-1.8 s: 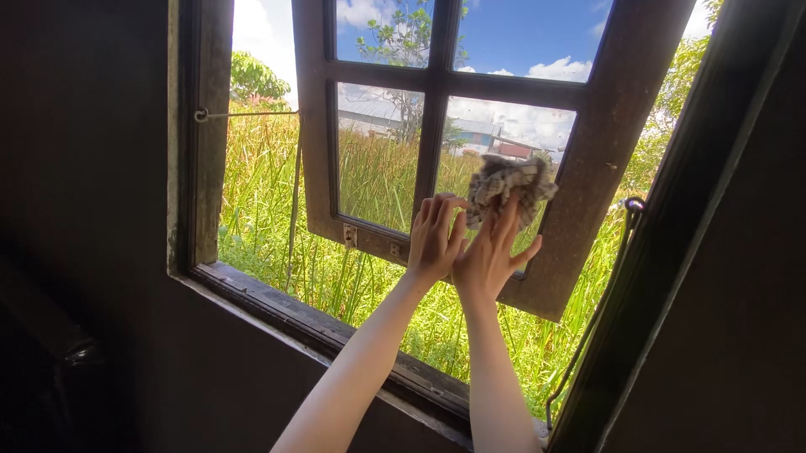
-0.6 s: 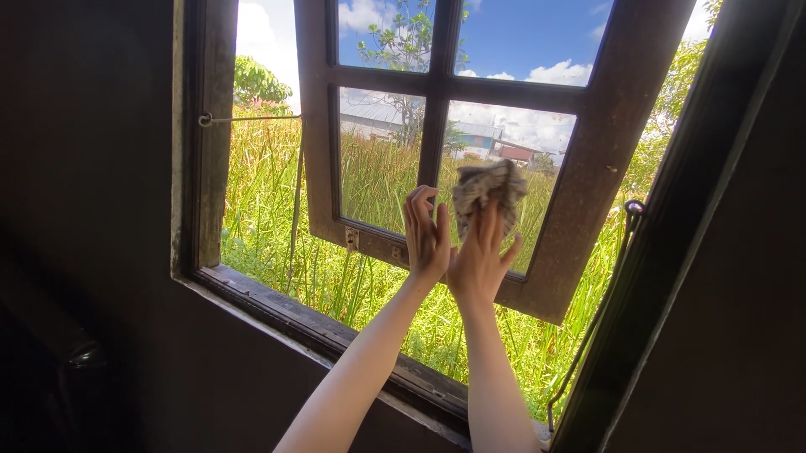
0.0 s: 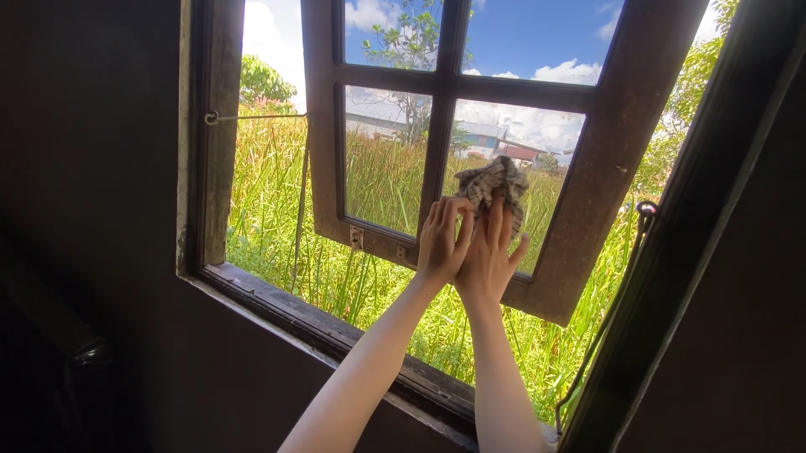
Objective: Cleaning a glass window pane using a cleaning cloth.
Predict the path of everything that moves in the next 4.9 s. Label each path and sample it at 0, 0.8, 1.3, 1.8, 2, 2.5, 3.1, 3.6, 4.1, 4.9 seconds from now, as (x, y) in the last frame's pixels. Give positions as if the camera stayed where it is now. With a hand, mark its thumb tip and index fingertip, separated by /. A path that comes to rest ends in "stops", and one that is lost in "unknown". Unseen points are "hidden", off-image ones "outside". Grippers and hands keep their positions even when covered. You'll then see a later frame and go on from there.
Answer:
checkered cleaning cloth: (492, 190) (527, 186) (522, 184) (511, 184) (486, 182) (495, 191) (498, 194) (512, 194) (510, 196) (519, 196)
left hand: (469, 214)/(467, 208) (505, 184)/(499, 170) (490, 198)/(486, 188) (484, 197)/(479, 187) (481, 197)/(477, 186) (451, 169)/(453, 168) (435, 211)/(434, 210) (473, 224)/(470, 207) (462, 223)/(459, 205) (466, 225)/(461, 201)
right hand: (456, 249)/(481, 206) (467, 223)/(502, 195) (466, 222)/(498, 197) (468, 227)/(489, 192) (453, 232)/(478, 195) (467, 248)/(491, 216) (463, 249)/(492, 217) (476, 236)/(506, 209) (470, 247)/(502, 210) (480, 247)/(514, 209)

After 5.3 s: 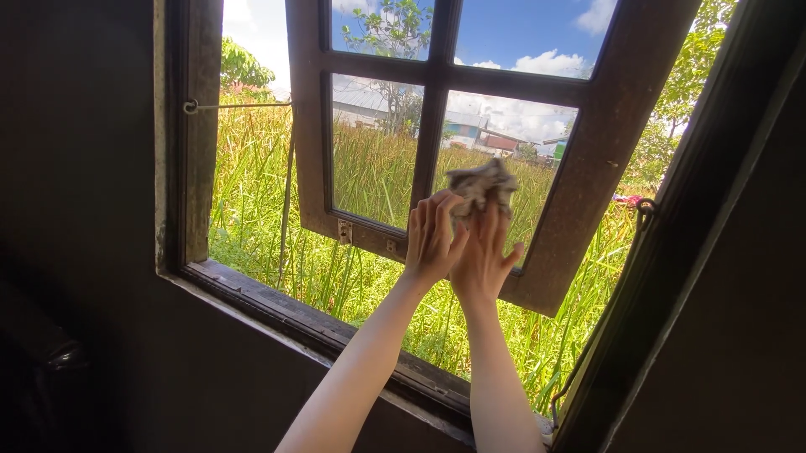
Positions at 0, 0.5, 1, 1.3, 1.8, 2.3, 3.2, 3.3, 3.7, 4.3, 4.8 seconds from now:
checkered cleaning cloth: (482, 189) (512, 191) (511, 188) (475, 189) (469, 191) (481, 187) (494, 192) (512, 194) (488, 192) (497, 188) (510, 190)
left hand: (461, 224)/(456, 197) (463, 228)/(462, 207) (462, 227)/(474, 207) (460, 223)/(458, 215) (459, 222)/(456, 217) (459, 229)/(455, 224) (460, 231)/(454, 232) (461, 233)/(456, 232) (458, 234)/(455, 235) stops
right hand: (466, 244)/(478, 204) (466, 230)/(501, 205) (465, 233)/(503, 206) (453, 249)/(467, 211) (448, 249)/(462, 212) (458, 242)/(478, 211) (468, 245)/(488, 216) (471, 241)/(504, 216) (465, 240)/(486, 210) (472, 239)/(494, 209) (472, 235)/(499, 214)

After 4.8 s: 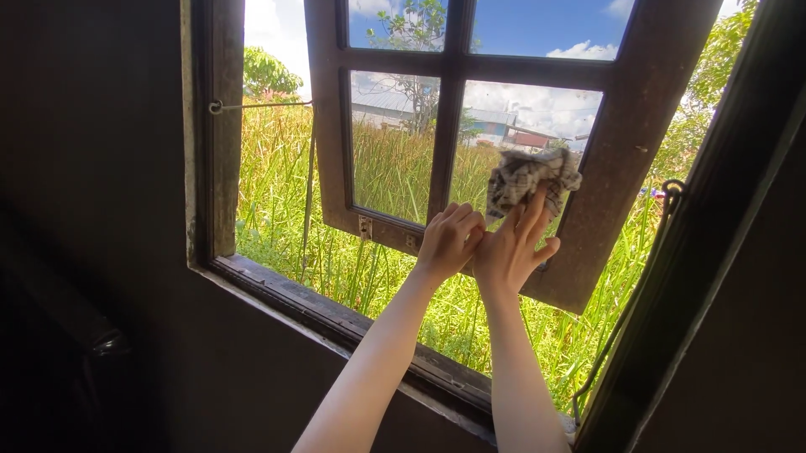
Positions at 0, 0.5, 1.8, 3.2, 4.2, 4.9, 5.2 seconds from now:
checkered cleaning cloth: (533, 180) (535, 182) (494, 193) (510, 195) (490, 193) (510, 191) (490, 192)
right hand: (492, 227)/(520, 205) (490, 229)/(522, 207) (472, 254)/(486, 221) (486, 247)/(506, 211) (468, 239)/(489, 207) (477, 233)/(507, 211) (469, 242)/(484, 215)

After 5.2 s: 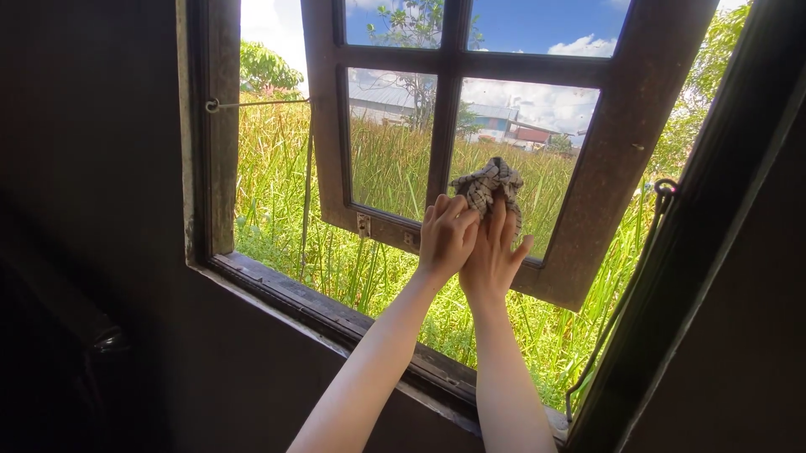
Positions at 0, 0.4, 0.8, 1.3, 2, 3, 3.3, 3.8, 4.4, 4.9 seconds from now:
checkered cleaning cloth: (490, 190) (502, 190) (511, 195) (500, 190) (496, 183) (513, 194) (487, 182) (475, 189) (483, 194) (488, 203)
left hand: (473, 220)/(473, 220) (476, 221)/(474, 223) (474, 224)/(476, 212) (484, 225)/(491, 210) (481, 218)/(488, 191) (503, 239)/(514, 205) (491, 226)/(491, 197) (472, 219)/(484, 200) (469, 229)/(478, 213) (472, 241)/(487, 220)
right hand: (469, 241)/(484, 213) (474, 236)/(492, 210) (475, 242)/(504, 210) (473, 244)/(499, 207) (477, 236)/(496, 200) (498, 221)/(512, 183) (495, 229)/(505, 185) (505, 230)/(520, 183) (499, 222)/(521, 194) (495, 236)/(516, 209)

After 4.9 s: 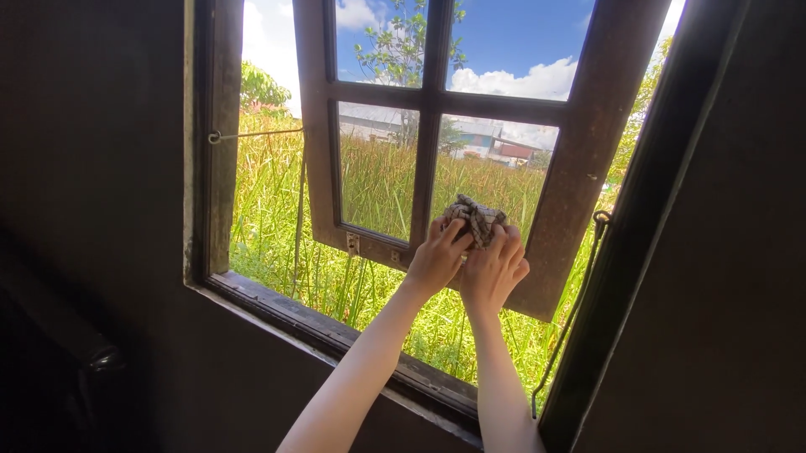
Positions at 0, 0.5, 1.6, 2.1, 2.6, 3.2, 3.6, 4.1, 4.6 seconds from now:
checkered cleaning cloth: (474, 220) (471, 218) (470, 218) (475, 218) (446, 189) (469, 201) (449, 195) (468, 195) (469, 208)
left hand: (460, 255)/(473, 235) (458, 253)/(466, 234) (488, 262)/(502, 228) (480, 250)/(494, 220) (455, 225)/(456, 194) (468, 233)/(471, 204) (450, 226)/(453, 205) (463, 233)/(475, 206) (467, 240)/(476, 218)
right hand: (480, 251)/(499, 226) (471, 245)/(493, 227) (472, 231)/(509, 209) (440, 244)/(462, 206) (448, 232)/(473, 205) (446, 239)/(463, 205) (463, 236)/(492, 211) (462, 234)/(500, 211) (467, 235)/(505, 222)

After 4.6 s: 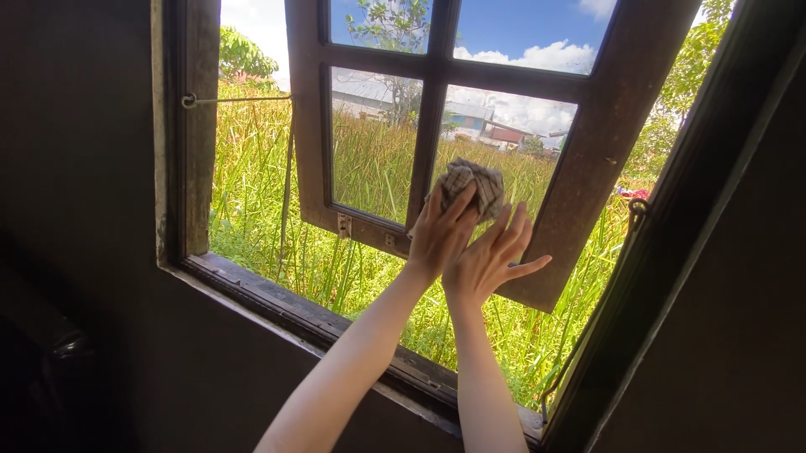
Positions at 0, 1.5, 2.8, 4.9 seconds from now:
checkered cleaning cloth: (471, 190) (475, 194) (476, 199) (513, 223)
left hand: (467, 224)/(479, 200) (481, 231)/(480, 194) (486, 239)/(487, 211) (475, 221)/(491, 210)
right hand: (470, 218)/(511, 205) (448, 233)/(467, 211) (448, 236)/(464, 211) (450, 234)/(471, 209)

